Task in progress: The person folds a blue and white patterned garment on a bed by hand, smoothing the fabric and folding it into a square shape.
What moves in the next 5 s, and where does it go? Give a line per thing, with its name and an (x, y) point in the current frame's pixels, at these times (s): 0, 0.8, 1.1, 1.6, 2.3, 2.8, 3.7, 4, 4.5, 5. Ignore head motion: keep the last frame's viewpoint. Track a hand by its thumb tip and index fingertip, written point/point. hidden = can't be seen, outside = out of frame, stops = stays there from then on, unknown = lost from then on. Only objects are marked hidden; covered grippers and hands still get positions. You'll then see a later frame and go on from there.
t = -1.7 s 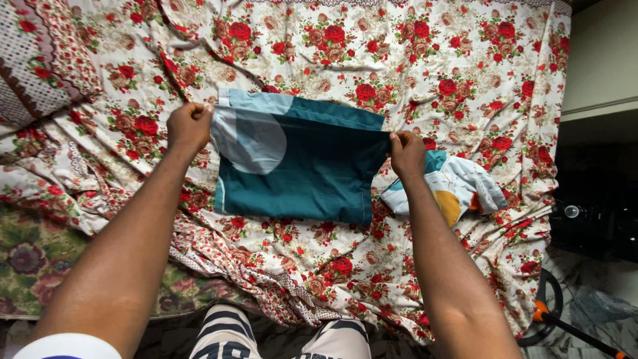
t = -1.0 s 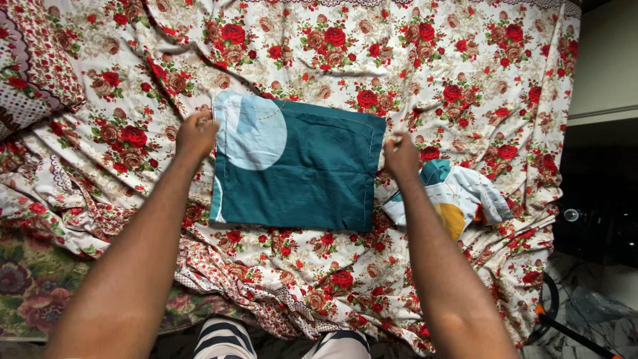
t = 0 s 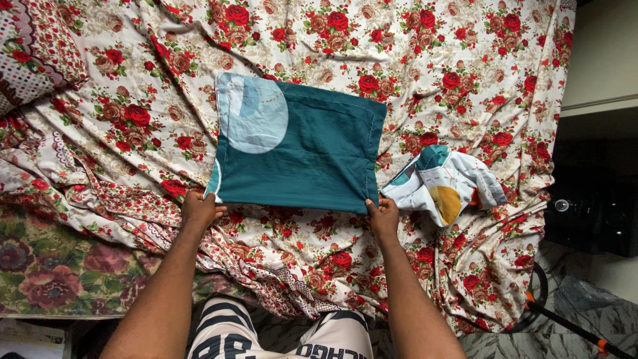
teal pillowcase with pale blue circle: (297, 148) (298, 168) (300, 157) (301, 140) (303, 128) (297, 122) (281, 123) (280, 126) stops
left hand: (212, 193)/(206, 196) (210, 214)/(204, 209) (205, 185)/(205, 174) (215, 118)/(221, 114) (284, 125)/(282, 117) (338, 132)/(326, 116) (304, 122)/(301, 121) (305, 144)/(299, 128) (314, 136)/(310, 123) (289, 132)/(286, 122)
right hand: (367, 200)/(375, 202) (377, 218)/(385, 214) (385, 195)/(392, 187) (389, 138)/(386, 141) (375, 144)/(383, 142) (364, 154)/(371, 154) (305, 157)/(322, 120) (315, 148)/(321, 134) (328, 150)/(340, 145) (302, 146)/(321, 142)

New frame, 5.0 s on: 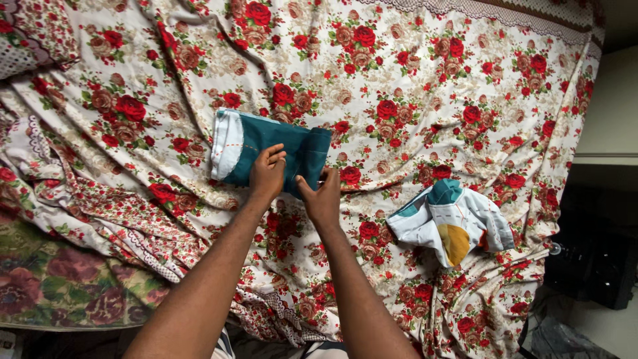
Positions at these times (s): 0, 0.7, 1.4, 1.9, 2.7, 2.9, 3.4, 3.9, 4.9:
teal pillowcase with pale blue circle: (271, 154) (272, 148) (235, 143) (235, 154) (413, 267) (455, 295) (487, 293) (490, 306) (490, 306)
white pillowcase with yellow and teal patches: (452, 220) (452, 220) (452, 220) (452, 220) (452, 220) (452, 220) (452, 220) (450, 216) outside
left hand: (283, 157)/(281, 145) (277, 157)/(263, 148) (224, 135)/(228, 142) (220, 146)/(227, 153) (420, 254)/(414, 241) (463, 281)/(452, 271) (474, 282)/(464, 271) (433, 257)/(426, 246) outside/(381, 349)
right hand: (297, 178)/(319, 174) (297, 168)/(312, 163) (225, 172)/(236, 137) (235, 157)/(241, 154) (436, 258)/(412, 259) (485, 298)/(472, 286) (503, 311)/(513, 317) (438, 237)/(446, 234) outside

